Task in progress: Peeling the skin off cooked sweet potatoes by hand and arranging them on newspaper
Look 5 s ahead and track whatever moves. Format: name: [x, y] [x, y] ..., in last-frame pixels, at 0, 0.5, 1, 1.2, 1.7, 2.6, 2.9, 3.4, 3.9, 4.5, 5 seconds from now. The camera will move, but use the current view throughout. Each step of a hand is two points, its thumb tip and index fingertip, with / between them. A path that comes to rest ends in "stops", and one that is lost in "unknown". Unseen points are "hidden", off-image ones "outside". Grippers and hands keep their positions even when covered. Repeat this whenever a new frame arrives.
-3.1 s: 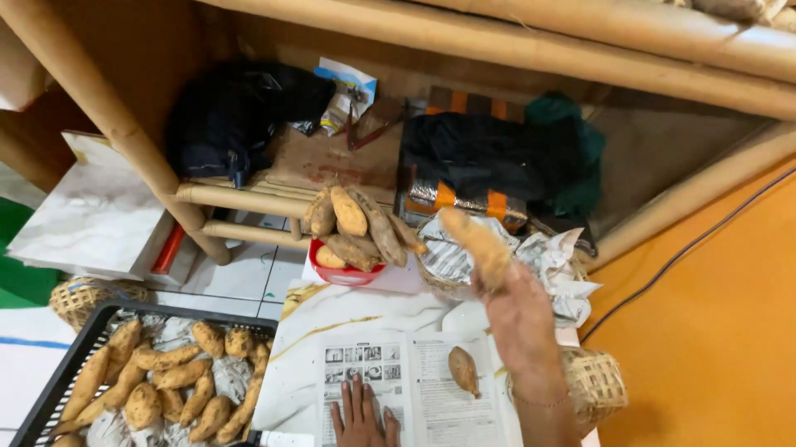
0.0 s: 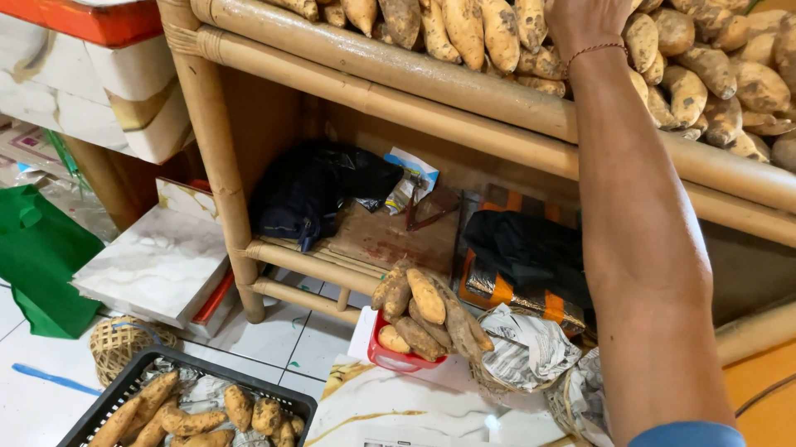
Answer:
pair of dark-spotted sweet potatoes: hidden hidden [719, 229] outside outside outside stops

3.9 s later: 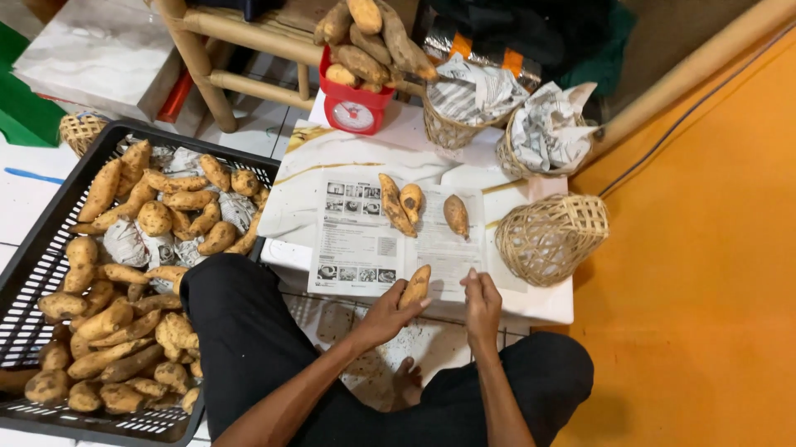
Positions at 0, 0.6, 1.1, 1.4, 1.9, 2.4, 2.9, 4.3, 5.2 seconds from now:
smooth curved orange sweet potato: [415, 287] [426, 307] [423, 305] [419, 308] [409, 297] [424, 306] [425, 298] [410, 294] [427, 316]
left hand: [428, 301]/[419, 297] [419, 331]/[418, 314] [404, 315]/[414, 302] [406, 323]/[409, 312] [402, 274]/[416, 308] [417, 293]/[425, 310] [427, 301]/[415, 299] [400, 277]/[411, 297] [430, 303]/[428, 322]
right hand: [470, 274]/[457, 289] [444, 274]/[432, 295] [446, 277]/[428, 294] [432, 281]/[426, 297] [426, 280]/[415, 275] [446, 273]/[421, 288] [451, 271]/[424, 285] [409, 285]/[415, 272] [448, 272]/[432, 300]

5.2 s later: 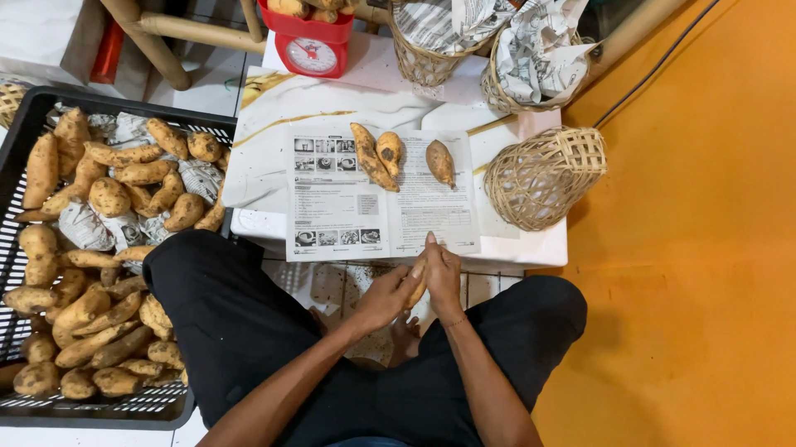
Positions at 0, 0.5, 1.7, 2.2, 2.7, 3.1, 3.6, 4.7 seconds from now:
smooth curved orange sweet potato: [417, 283] [402, 282] [411, 259] [409, 265] [396, 267] [432, 242] [415, 263] [410, 267]
left hand: [417, 271]/[418, 288] [400, 264]/[410, 286] [395, 252]/[408, 281] [389, 243]/[405, 282] [378, 249]/[390, 283] [407, 254]/[408, 253] [402, 257]/[417, 271] [414, 287]/[408, 268]
right hand: [432, 236]/[418, 267] [408, 246]/[404, 253] [400, 253]/[416, 233] [468, 237]/[464, 230] [411, 270]/[409, 246] [421, 249]/[419, 246] [419, 242]/[419, 234] [424, 241]/[416, 235]

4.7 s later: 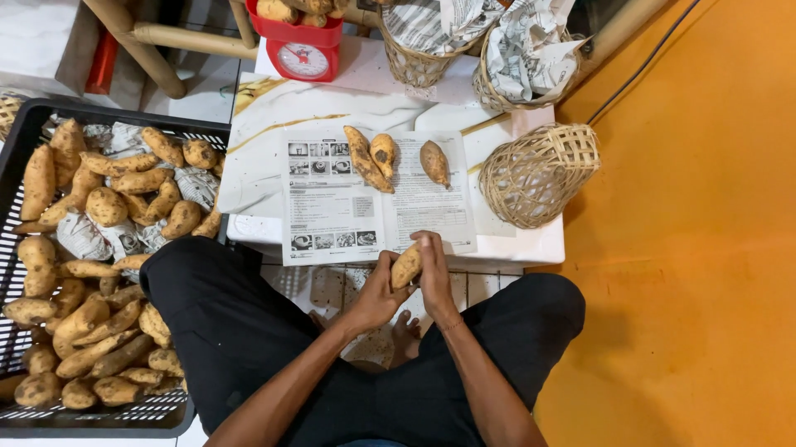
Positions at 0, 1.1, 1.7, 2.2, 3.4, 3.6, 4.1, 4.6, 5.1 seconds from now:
smooth curved orange sweet potato: [405, 267] [433, 268] [421, 270] [410, 252] [392, 247] [393, 245] [406, 254] [414, 267] [408, 260]
left hand: [410, 286]/[404, 268] [611, 432]/[544, 337] [425, 248]/[416, 274] [413, 268]/[403, 261] [376, 230]/[397, 263] [382, 236]/[401, 251] [415, 286]/[413, 266] [427, 284]/[416, 288] [389, 245]/[402, 286]
right hand: [419, 241]/[411, 235] [443, 239]/[436, 228] [441, 242]/[428, 239] [410, 243]/[405, 240] [418, 268]/[408, 268] [405, 289]/[404, 288] [397, 262]/[419, 223] [438, 234]/[429, 249] [404, 251]/[412, 240]

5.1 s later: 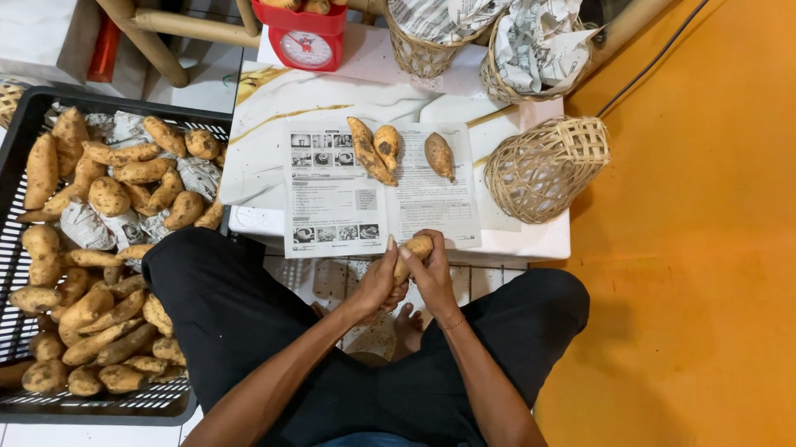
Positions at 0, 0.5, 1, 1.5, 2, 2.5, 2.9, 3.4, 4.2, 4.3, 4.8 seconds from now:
smooth curved orange sweet potato: [412, 256] [422, 259] [416, 257] [418, 264] [408, 261] [405, 264] [413, 269] [413, 267] [396, 249] [401, 254] [446, 228]
left hand: [392, 241]/[405, 282] [421, 274]/[427, 269] [417, 283]/[421, 260] [424, 273]/[419, 281] [389, 240]/[404, 265] [393, 240]/[411, 271] [410, 256]/[403, 264] [396, 246]/[398, 288] [382, 239]/[388, 266] [385, 241]/[388, 270] [382, 233]/[385, 256]
right hand: [407, 247]/[416, 236] [436, 231]/[420, 219] [407, 254]/[418, 228] [436, 230]/[425, 247] [395, 250]/[409, 242] [413, 244]/[407, 236] [425, 232]/[422, 256] [422, 237]/[420, 244] [441, 229]/[437, 220] [426, 262]/[415, 219] [438, 239]/[445, 226]

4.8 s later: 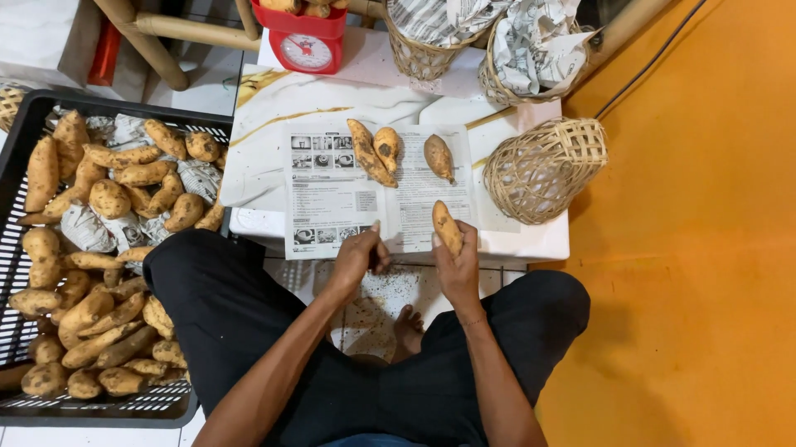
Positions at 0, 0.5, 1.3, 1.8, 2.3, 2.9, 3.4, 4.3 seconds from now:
smooth curved orange sweet potato: [446, 228] [383, 225] [418, 269] [409, 273] [419, 280] [411, 290] [412, 322] [423, 283]
left hand: [382, 233]/[385, 256] [380, 225]/[384, 221] [404, 250]/[427, 279] [397, 259]/[412, 287] [408, 272]/[418, 285] [399, 271]/[418, 299] [425, 301]/[423, 329] [414, 288]/[404, 290]
right hand: [439, 239]/[446, 226] [385, 261]/[392, 224] [479, 219]/[445, 209] [408, 237]/[403, 244] [439, 224]/[428, 237] [430, 224]/[425, 251] [413, 262]/[430, 288] [481, 213]/[475, 235]

